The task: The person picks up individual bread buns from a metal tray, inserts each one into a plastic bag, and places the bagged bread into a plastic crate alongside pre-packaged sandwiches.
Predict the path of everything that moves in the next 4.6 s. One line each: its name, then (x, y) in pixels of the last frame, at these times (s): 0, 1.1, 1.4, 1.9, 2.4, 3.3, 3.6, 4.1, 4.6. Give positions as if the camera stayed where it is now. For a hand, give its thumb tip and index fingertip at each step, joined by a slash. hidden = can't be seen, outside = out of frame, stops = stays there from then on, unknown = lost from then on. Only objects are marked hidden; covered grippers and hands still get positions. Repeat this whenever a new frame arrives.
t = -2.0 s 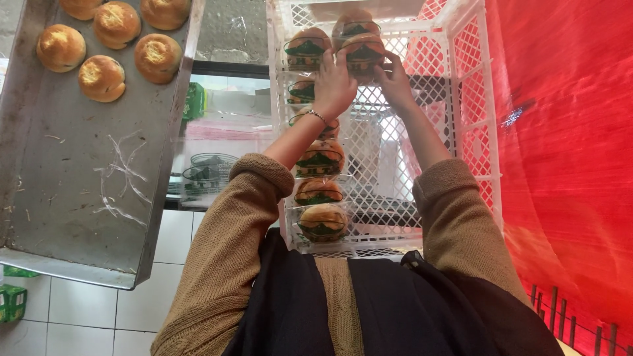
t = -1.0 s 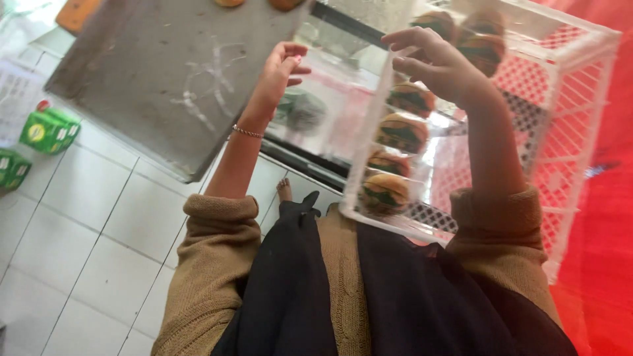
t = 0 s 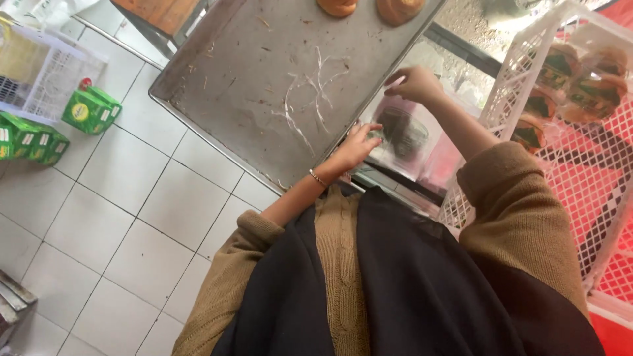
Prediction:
clear plastic bag with green logo: (398, 121) (352, 105) (341, 106) (309, 95) (300, 115) (253, 94) (266, 89) (247, 85) (237, 89)
left hand: (379, 140)/(380, 127) (352, 81)/(340, 65) (330, 73)/(318, 68) (285, 77)/(289, 71) (275, 74)/(273, 78) (240, 105)/(213, 73) (254, 89)/(249, 67) (219, 87)/(226, 76) (208, 92)/(218, 80)
right hand: (388, 95)/(390, 85) (353, 69)/(352, 65) (324, 65)/(321, 57) (300, 67)/(299, 57) (296, 88)/(286, 90) (279, 114)/(259, 82) (295, 130)/(273, 114) (371, 10)/(367, 15) outside/(365, 4)

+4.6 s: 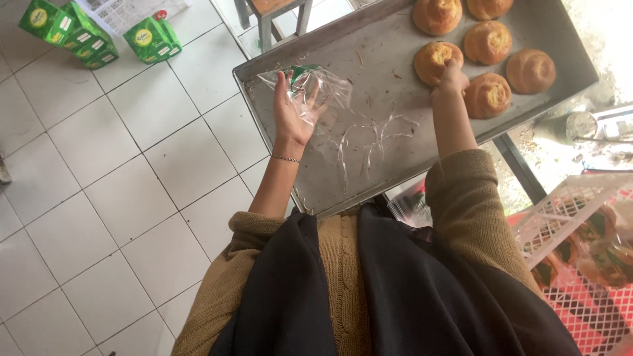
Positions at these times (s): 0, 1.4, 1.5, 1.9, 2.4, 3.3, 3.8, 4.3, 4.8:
golden swirl bread bun: (437, 63) (278, 127) (278, 125) (286, 121) (313, 102) (321, 117) (324, 148) (324, 149) (326, 156)
clear plastic bag with green logo: (306, 87) (260, 78) (265, 78) (286, 75) (321, 75) (335, 96) (345, 110) (335, 125) (335, 133)
left hand: (280, 77)/(292, 68) (232, 84)/(226, 56) (239, 86)/(225, 53) (270, 90)/(256, 60) (320, 97)/(325, 76) (307, 96)/(325, 92) (249, 102)/(278, 118) (307, 99)/(332, 77) (321, 105)/(338, 84)
right hand: (448, 58)/(450, 68) (342, 110)/(326, 108) (338, 109)/(324, 102) (336, 111)/(327, 98) (349, 99)/(335, 92) (352, 122)/(344, 92) (380, 90)/(369, 85) (365, 97)/(379, 79) (341, 95)/(350, 92)

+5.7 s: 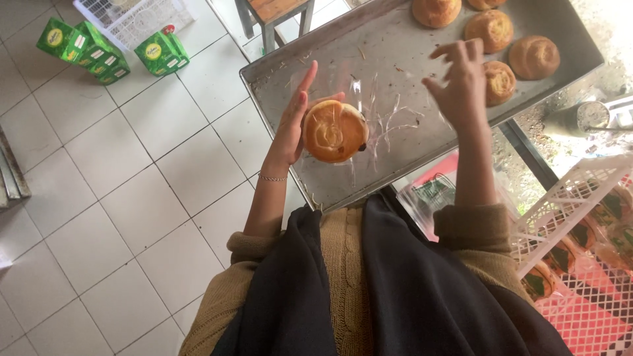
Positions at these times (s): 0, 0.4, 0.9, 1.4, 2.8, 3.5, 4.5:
golden swirl bread bun: (334, 131) (346, 135) (348, 133) (365, 149) (375, 149) (395, 122) (431, 232)
clear plastic bag with green logo: (335, 119) (347, 125) (348, 127) (365, 141) (377, 144) (400, 113) (433, 231)
left hand: (299, 93)/(314, 64) (314, 98)/(335, 88) (314, 104)/(337, 92) (327, 117)/(335, 128) (343, 106)/(380, 113) (385, 140)/(397, 106) (406, 193)/(413, 194)
right hand: (425, 78)/(433, 59) (382, 101)/(367, 91) (386, 99)/(366, 90) (407, 115)/(411, 117) (411, 138)/(435, 154) (390, 148)/(407, 116) (466, 247)/(455, 224)

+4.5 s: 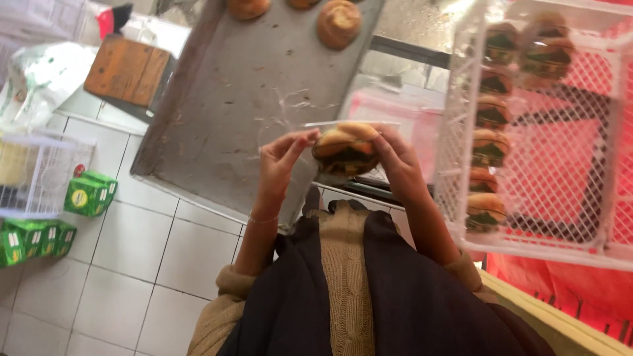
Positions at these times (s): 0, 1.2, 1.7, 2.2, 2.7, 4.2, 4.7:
golden swirl bread bun: (347, 149) (494, 196) outside outside outside outside outside
clear plastic bag with green logo: (347, 147) (493, 194) (631, 127) outside outside (632, 25) (632, 25)
left hand: (303, 137)/(311, 134) (432, 172)/(434, 169) (564, 111)/(559, 109) (612, 13)/(605, 12) outside (432, 43)/(438, 38) (414, 80)/(419, 78)
right hand: (377, 138)/(360, 129) (533, 197)/(529, 187) outside outside outside outside (492, 30)/(481, 29)

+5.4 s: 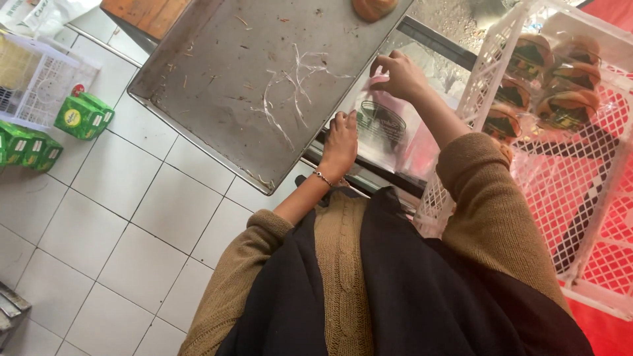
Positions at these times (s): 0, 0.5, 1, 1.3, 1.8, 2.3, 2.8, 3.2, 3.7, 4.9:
clear plastic bag with green logo: (379, 116) (378, 112) (365, 97) (335, 93) (296, 110) (279, 117) (279, 89) (279, 60) (281, 59) (233, 57)
left hand: (351, 134)/(351, 110) (349, 123)/(348, 98) (341, 106)/(346, 94) (296, 105)/(299, 94) (282, 113)/(257, 78) (260, 95)/(262, 85) (257, 69)/(252, 66) (263, 59)/(255, 58) (273, 57)/(267, 42) (202, 49)/(194, 25)
right hand: (370, 91)/(373, 73) (374, 79)/(372, 72) (383, 60)/(378, 45) (363, 63)/(357, 57) (300, 93)/(297, 87) (281, 78)/(270, 62) (275, 46)/(260, 29) (267, 37)/(268, 36) (281, 44)/(271, 50) (241, 78)/(219, 39)

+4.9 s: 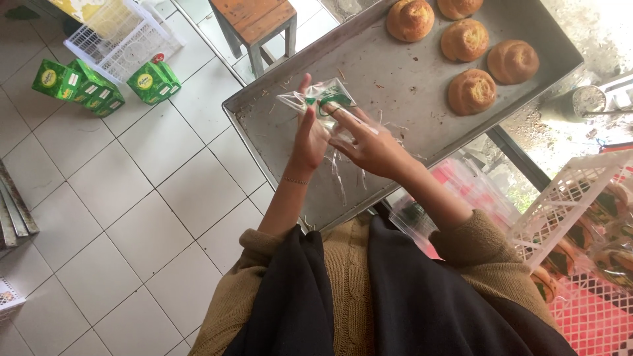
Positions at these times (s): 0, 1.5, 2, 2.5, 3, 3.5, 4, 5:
golden swirl bread bun: (472, 91) (465, 86) (456, 81) (406, 91) (338, 136) (325, 117) (325, 106) (337, 117)
clear plastic bag with green logo: (321, 105) (312, 113) (309, 115) (300, 110) (285, 100) (305, 98) (318, 94) (340, 114)
left hand: (307, 110)/(305, 78) (287, 96)/(298, 94) (286, 98)/(299, 98) (264, 96)/(278, 87) (249, 98)/(253, 76) (269, 103)/(265, 74) (307, 104)/(311, 85) (314, 107)/(333, 110)
right hand: (329, 144)/(324, 104) (482, 72)/(489, 77) (475, 72)/(474, 73) (426, 86)/(419, 86) (365, 125)/(349, 133) (351, 120)/(336, 112) (349, 116)/(339, 109) (364, 116)/(362, 108)

